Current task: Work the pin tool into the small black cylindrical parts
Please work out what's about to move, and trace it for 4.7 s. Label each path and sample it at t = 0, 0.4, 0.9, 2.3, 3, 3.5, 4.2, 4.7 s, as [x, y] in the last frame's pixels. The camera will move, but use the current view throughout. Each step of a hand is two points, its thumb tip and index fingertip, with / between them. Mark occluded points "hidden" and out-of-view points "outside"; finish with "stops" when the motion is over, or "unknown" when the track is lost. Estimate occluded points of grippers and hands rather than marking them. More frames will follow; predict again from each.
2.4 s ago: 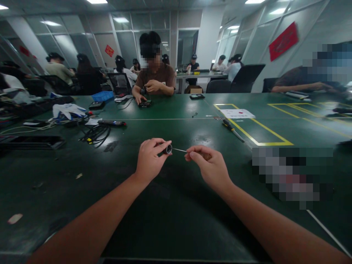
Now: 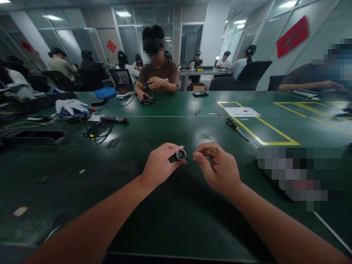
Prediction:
left hand: [186, 161]/[185, 148] [187, 162]/[186, 148] [186, 162]/[185, 147] [185, 160]/[184, 145] [182, 157]/[182, 145] [179, 155]/[180, 144] stops

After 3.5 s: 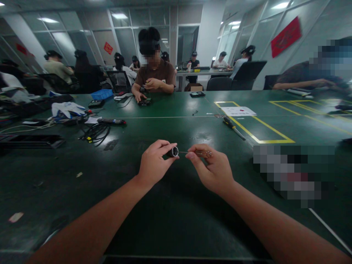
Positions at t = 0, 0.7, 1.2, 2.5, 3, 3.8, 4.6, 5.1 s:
right hand: [190, 154]/[189, 152] [190, 153]/[190, 153] [191, 153]/[190, 152] [191, 150]/[189, 151] [191, 151]/[189, 152] [190, 145]/[187, 148] [187, 151]/[185, 152] [190, 148]/[188, 149]

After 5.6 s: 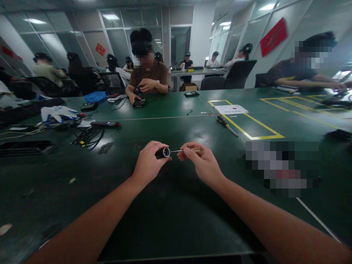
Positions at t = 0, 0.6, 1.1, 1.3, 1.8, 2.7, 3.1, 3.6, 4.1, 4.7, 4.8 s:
left hand: [169, 157]/[168, 147] [169, 158]/[169, 148] [169, 160]/[171, 153] [169, 159]/[170, 151] [170, 158]/[170, 150] [171, 158]/[170, 151] [171, 160]/[171, 152] [168, 161]/[171, 151] [169, 160]/[171, 150] [170, 161]/[173, 152] [170, 161]/[173, 152]

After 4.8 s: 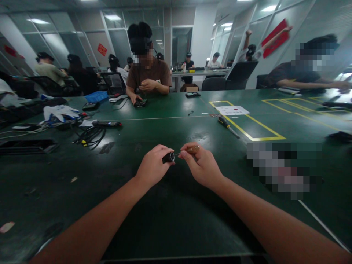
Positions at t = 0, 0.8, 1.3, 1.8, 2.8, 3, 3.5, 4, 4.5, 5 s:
right hand: [183, 152]/[181, 153] [184, 150]/[183, 150] [185, 152]/[184, 150] [185, 153]/[184, 152] [187, 146]/[186, 146] [185, 148]/[184, 147] [186, 146]/[185, 147] [180, 158]/[178, 158] [185, 149]/[183, 149] [184, 152]/[182, 152]

